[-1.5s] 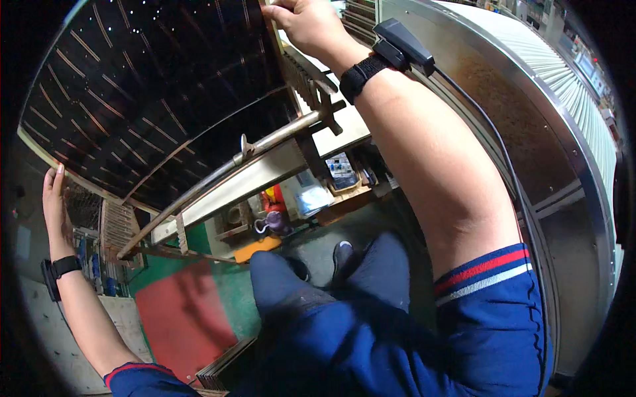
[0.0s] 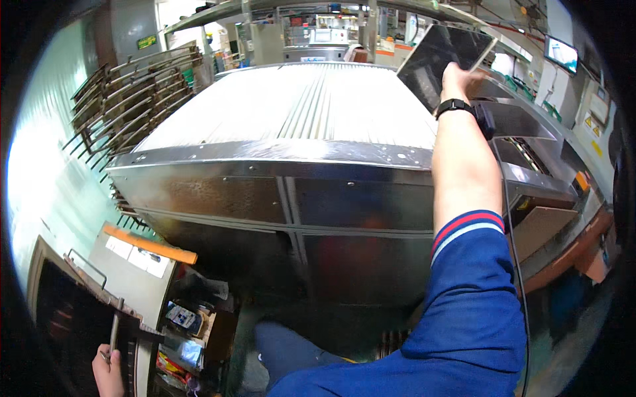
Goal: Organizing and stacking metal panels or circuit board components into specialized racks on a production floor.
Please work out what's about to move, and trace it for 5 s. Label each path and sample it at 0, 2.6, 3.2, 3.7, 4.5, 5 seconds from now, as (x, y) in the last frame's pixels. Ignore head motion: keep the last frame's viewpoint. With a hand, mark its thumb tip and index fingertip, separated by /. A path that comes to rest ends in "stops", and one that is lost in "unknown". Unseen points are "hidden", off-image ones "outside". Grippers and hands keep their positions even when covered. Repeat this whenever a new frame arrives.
black circuit board panel: (444, 62) hidden hidden (62, 349) (82, 363) (82, 363)

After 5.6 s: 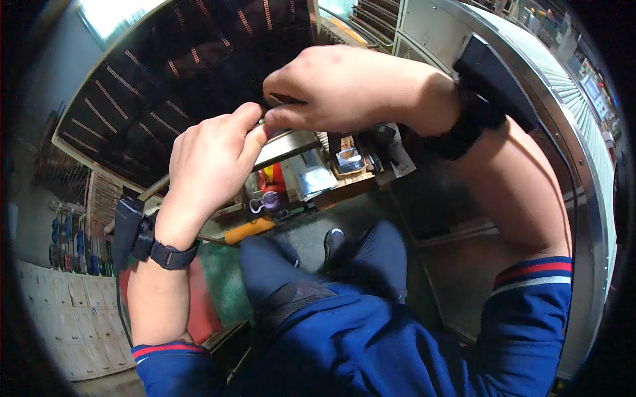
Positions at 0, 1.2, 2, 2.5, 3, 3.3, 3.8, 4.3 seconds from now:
black circuit board panel: (194, 84) (194, 84) (179, 56) (166, 50) (203, 62) (203, 60) (252, 82) (267, 114)
slotted metal panel rack: (234, 124) (234, 124) (216, 88) (206, 84) (244, 107) (244, 95) (282, 87) (293, 99)
left hand: (260, 128)/(250, 127) (268, 129)/(251, 121) (176, 120)/(171, 117) (168, 113)/(164, 114) (193, 116)/(189, 111) (185, 127)/(186, 120) (164, 207)/(171, 190) (115, 210)/(120, 207)
right hand: (272, 117)/(293, 105) (278, 114)/(280, 92) (371, 69)/(369, 69) (324, 111)/(321, 111) (355, 104)/(343, 106) (368, 74)/(357, 83) (360, 17)/(350, 29) (383, 34)/(375, 43)

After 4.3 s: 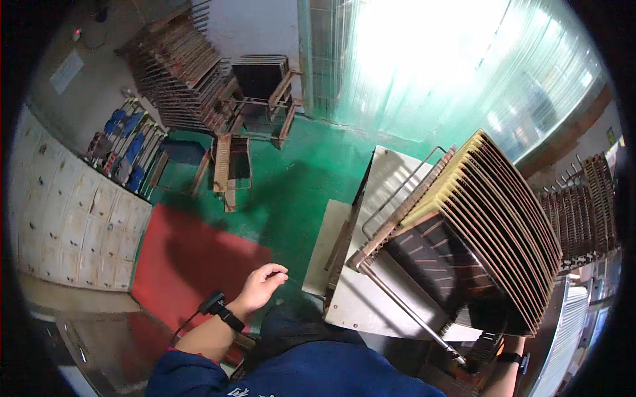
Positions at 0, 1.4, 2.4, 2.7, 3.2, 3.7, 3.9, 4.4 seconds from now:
black circuit board panel: (445, 273) (449, 242) (395, 100) (414, 81) (420, 51) (408, 32) (399, 24) (365, 9)
slotted metal panel rack: (457, 258) (468, 251) (422, 106) (425, 83) (420, 55) (403, 33) (391, 25) (360, 8)
translucent plastic strip curtain: (447, 69) (447, 69) (447, 69) (385, 13) (372, 20) (358, 14) (434, 25) hidden
left hand: (286, 276)/(288, 271) (433, 148)/(434, 159) (373, 60)/(374, 66) (377, 51)/(376, 54) (385, 39)/(382, 37) (379, 22)/(373, 22) (369, 16)/(363, 17) (338, 5)/(333, 7)
right hand: (529, 317)/(523, 309) (484, 360)/(485, 350) (486, 184)/(485, 184) (485, 138)/(485, 139) (473, 83)/(471, 84) (448, 49)/(447, 51) (435, 35)/(434, 37) (393, 12)/(393, 14)

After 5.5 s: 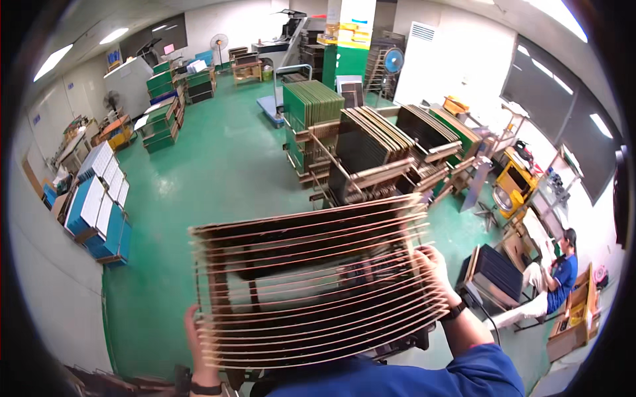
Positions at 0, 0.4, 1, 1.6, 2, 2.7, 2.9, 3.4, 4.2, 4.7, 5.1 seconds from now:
black circuit board panel: (333, 355) (263, 235) (239, 128) (250, 80) (267, 60) (301, 54) (312, 59) (328, 95) (335, 119) hidden hidden
slotted metal panel rack: (316, 288) (248, 178) (235, 96) (257, 63) (276, 53) (312, 59) (321, 64) (344, 94) (350, 116) (350, 116) hidden
left hand: (198, 313)/(200, 304) (165, 218)/(170, 220) (179, 119)/(181, 124) (207, 71)/(210, 74) (236, 57)/(239, 60) (303, 57)/(307, 60) (316, 60)/(319, 63) (338, 87)/(338, 91) (335, 113)/(335, 117) (311, 76)/(314, 76) (278, 78)/(277, 77)
right hand: (415, 253)/(413, 250) (315, 147)/(317, 151) (274, 77)/(275, 80) (287, 53)/(288, 53) (306, 41)/(306, 43) (339, 45)/(341, 47) (346, 50)/(348, 52) (369, 95)/(371, 99) (382, 121)/(382, 130) (344, 89)/(345, 90) (301, 74)/(298, 70)

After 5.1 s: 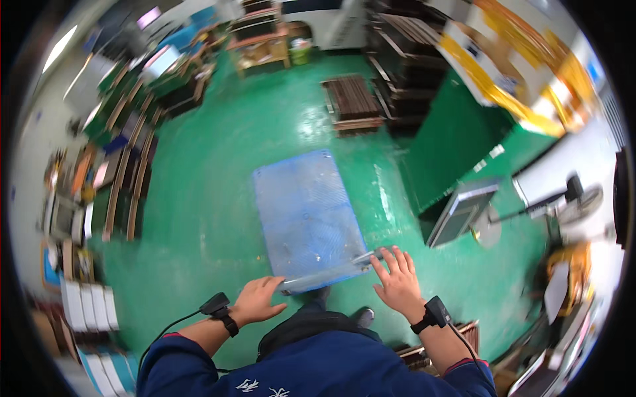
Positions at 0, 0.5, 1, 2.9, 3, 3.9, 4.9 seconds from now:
blue platform cart: (308, 220) (289, 207) (305, 179) (211, 158) (208, 158) (116, 244) hidden
left hand: (285, 304)/(283, 279) (296, 275)/(288, 270) (319, 232)/(311, 223) (183, 299)/(186, 296) (183, 304)/(186, 301) (156, 380)/(162, 373) outside
right hand: (380, 283)/(376, 257) (377, 237)/(369, 231) (385, 179)/(378, 178) (225, 194)/(220, 185) (216, 203)/(211, 194) (136, 332)/(143, 335) (115, 357)/(115, 355)

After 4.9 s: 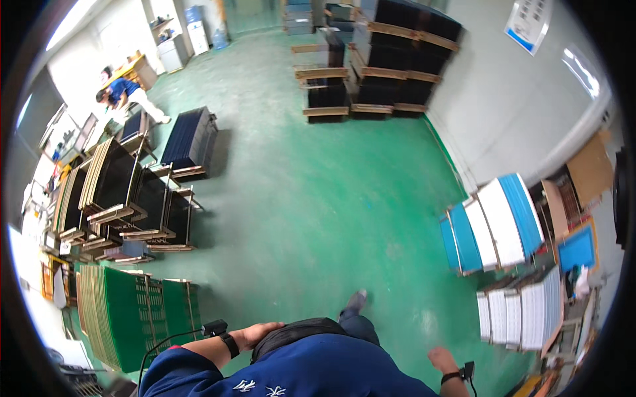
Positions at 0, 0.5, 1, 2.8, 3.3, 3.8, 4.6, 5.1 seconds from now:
translucent plastic strip curtain: hidden (418, 35) (418, 35) (418, 35) (418, 35) (418, 35) (424, 23) outside
left hand: (281, 323)/(290, 334) (276, 220)/(287, 229) (244, 134)/(254, 142) (281, 16)/(283, 23) (318, 16)/(318, 20) (375, 11)/(377, 12) (426, 19)/(428, 19) (451, 39)/(454, 38)
right hand: (429, 354)/(431, 353) (378, 125)/(378, 122) (346, 104)/(348, 105) unknown

